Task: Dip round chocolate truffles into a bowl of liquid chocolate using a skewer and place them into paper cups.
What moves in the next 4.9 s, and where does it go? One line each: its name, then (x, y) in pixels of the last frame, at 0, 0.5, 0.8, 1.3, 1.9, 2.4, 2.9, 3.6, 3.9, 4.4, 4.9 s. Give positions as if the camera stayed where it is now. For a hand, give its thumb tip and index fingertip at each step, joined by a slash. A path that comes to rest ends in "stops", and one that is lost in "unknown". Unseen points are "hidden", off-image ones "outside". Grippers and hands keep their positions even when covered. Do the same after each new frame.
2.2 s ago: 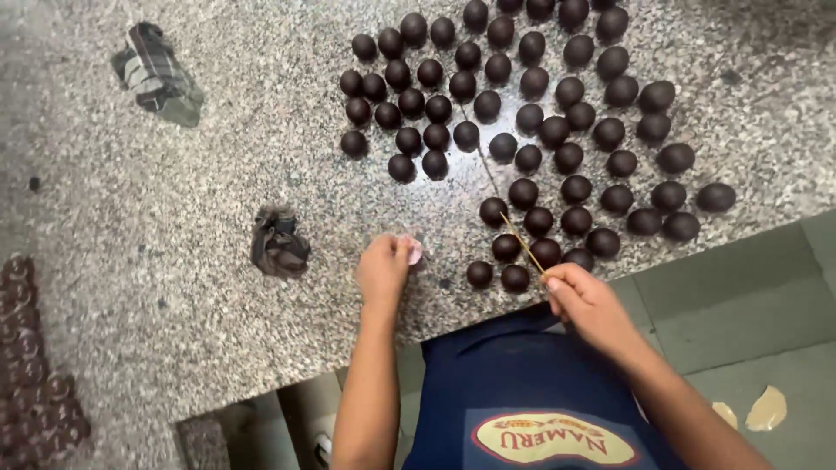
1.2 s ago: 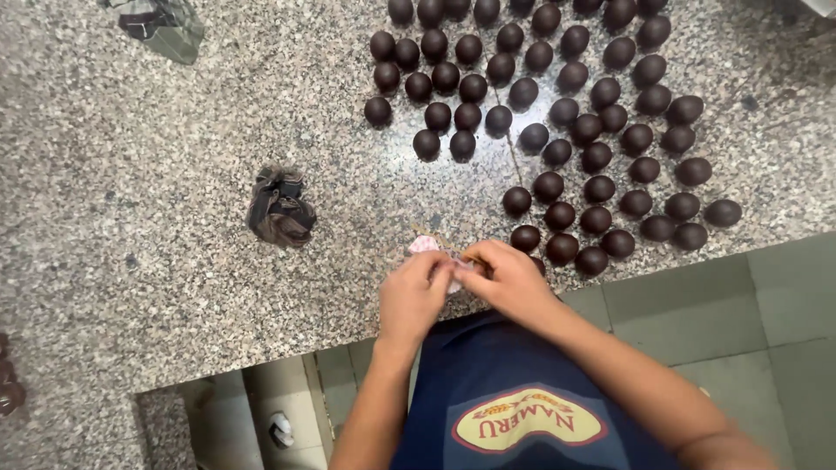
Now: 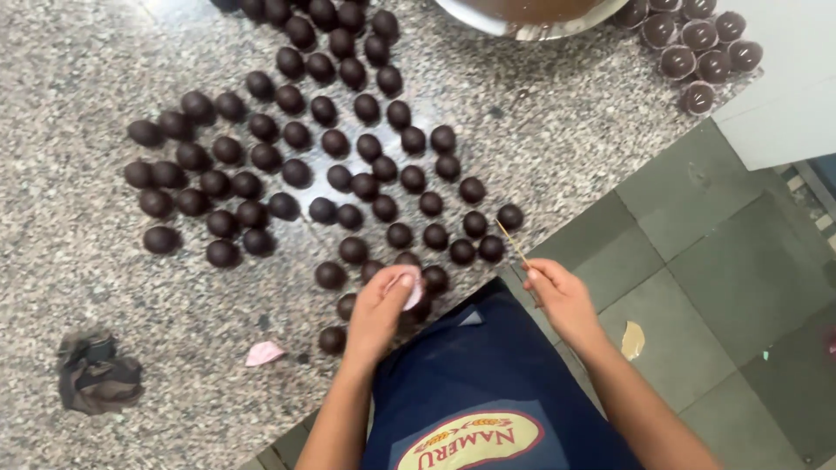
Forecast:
wooden skewer: (512, 243) (563, 240) (562, 236) (550, 234) (592, 42) outside outside outside outside outside outside
round chocolate truffle: (509, 217) (509, 217) (509, 217) (524, 216) (551, 24) outside outside outside outside outside outside
pink paper cup: (408, 289) (548, 238) (557, 240) (563, 247) (488, 244) (447, 273) (446, 270) (451, 271) (451, 274) (449, 268) (449, 257)
left hand: (405, 279)/(415, 273) (545, 230)/(542, 221) (554, 233)/(547, 228) (556, 242)/(551, 230) (484, 235)/(483, 222) (438, 267)/(435, 252) (437, 263)/(436, 249) (443, 263)/(441, 250) (443, 265)/(441, 253) (441, 260)/(443, 246) (443, 247)/(446, 234)
right hand: (532, 274)/(521, 268) (591, 252)/(579, 246) (590, 249)/(578, 244) (570, 244)/(557, 240) (622, 61)/(607, 54) outside outside outside outside outside outside

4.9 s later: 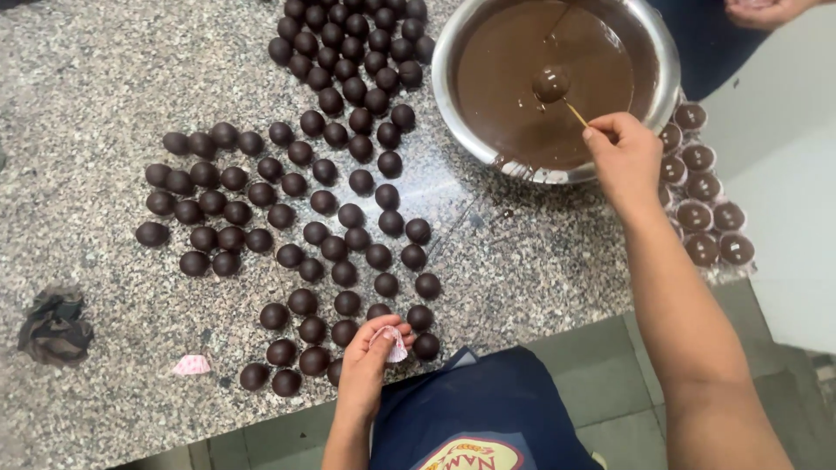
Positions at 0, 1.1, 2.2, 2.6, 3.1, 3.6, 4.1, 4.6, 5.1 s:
wooden skewer: (577, 115) (584, 149) (581, 152) (575, 149) (580, 154) (565, 158) (563, 170) (578, 158) (575, 164)
round chocolate truffle: (551, 84) (547, 125) (545, 129) (539, 131) (543, 131) (528, 140) (523, 155) (540, 138) (536, 145)
pink paper cup: (391, 343) (455, 334) (472, 347) (473, 344) (477, 346) (477, 342) (480, 335) (488, 324) (488, 277)
left hand: (387, 332)/(397, 320) (450, 323)/(453, 310) (464, 336)/(466, 321) (467, 336)/(468, 322) (469, 335)/(470, 321) (470, 333)/(473, 319) (472, 326)/(475, 312) (480, 316)/(481, 302) (486, 276)/(481, 256)
right hand: (588, 132)/(591, 126) (599, 157)/(602, 151) (595, 162)/(597, 157) (594, 162)/(595, 157) (592, 162)/(594, 157) (581, 167)/(583, 162) (580, 178)/(581, 172) (593, 170)/(594, 163) (591, 175)/(591, 168)

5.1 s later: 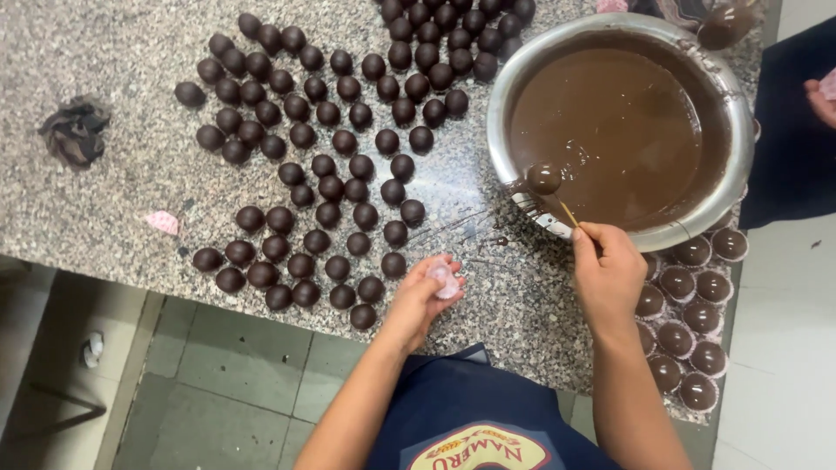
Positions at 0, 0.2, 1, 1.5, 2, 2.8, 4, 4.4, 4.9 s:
wooden skewer: (570, 214) (562, 215) (476, 276) (473, 272) (463, 274) (350, 295) (72, 225) (38, 169) outside
round chocolate truffle: (543, 178) (537, 180) (441, 256) (439, 252) (433, 256) (316, 289) (49, 229) (17, 167) outside
pink paper cup: (443, 279) (451, 272) (438, 255) (439, 256) (435, 257) (316, 290) (48, 228) (16, 166) outside
left hand: (440, 277)/(449, 258) (442, 267)/(455, 248) (403, 234)/(445, 235) (395, 238)/(437, 233) (395, 239)/(436, 235) (275, 291)/(312, 270) (18, 281)/(66, 261) (15, 221)/(61, 206) outside/(11, 160)
right hand: (577, 231)/(583, 225) (571, 234)/(577, 228) (493, 294)/(494, 286) (488, 289)/(490, 282) (482, 290)/(484, 283) (366, 303)/(368, 296) (78, 228)/(85, 224) (44, 174)/(51, 169) outside/(7, 136)

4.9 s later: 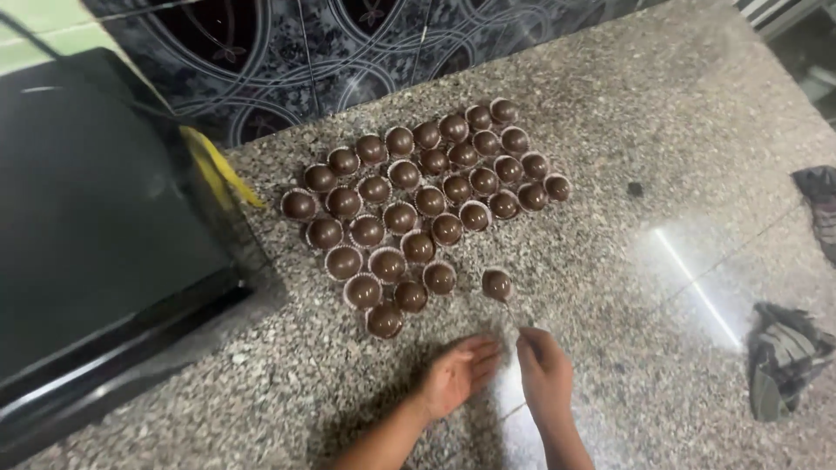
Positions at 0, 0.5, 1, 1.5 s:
wooden skewer: (515, 316) (458, 277) (451, 248) (452, 250)
round chocolate truffle: (496, 283) (436, 252) (428, 219) (429, 218)
pink paper cup: (496, 283) (436, 253) (428, 220) (429, 219)
left hand: (468, 351)/(488, 336) (450, 304)/(461, 273) (439, 263)/(452, 236) (438, 257)/(445, 227)
right hand: (523, 341)/(524, 330) (471, 297)/(473, 286) (466, 271)/(466, 265) (467, 274)/(469, 265)

